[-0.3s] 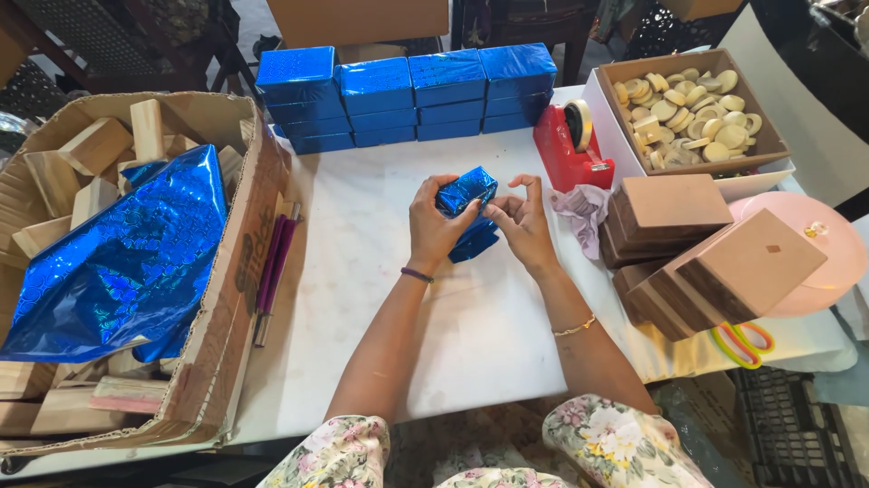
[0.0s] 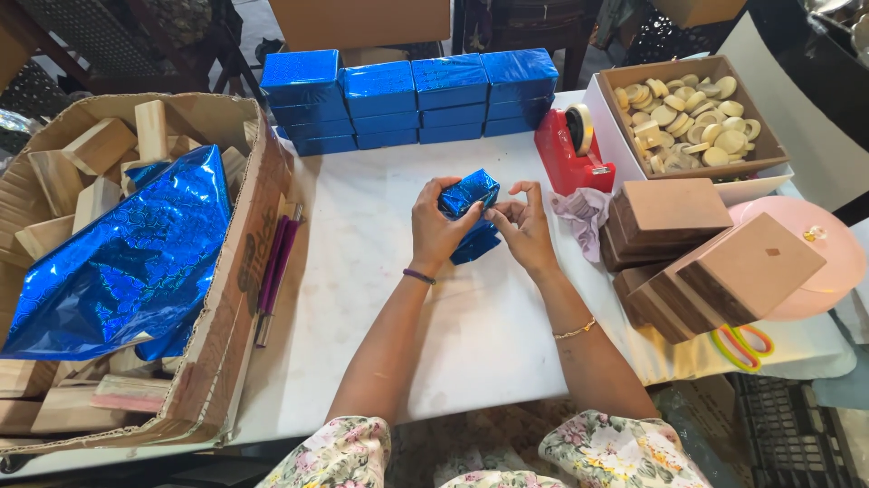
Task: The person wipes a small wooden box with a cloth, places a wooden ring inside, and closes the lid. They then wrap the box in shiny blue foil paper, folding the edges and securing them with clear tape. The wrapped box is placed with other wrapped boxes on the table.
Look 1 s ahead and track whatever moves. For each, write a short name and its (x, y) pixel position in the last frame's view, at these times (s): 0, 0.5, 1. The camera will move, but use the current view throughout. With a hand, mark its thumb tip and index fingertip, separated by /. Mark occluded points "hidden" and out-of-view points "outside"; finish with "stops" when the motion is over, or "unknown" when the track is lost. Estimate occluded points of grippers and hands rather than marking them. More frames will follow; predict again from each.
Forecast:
right hand: (488, 211)/(511, 191) (489, 210)/(510, 198) (489, 216)/(510, 223)

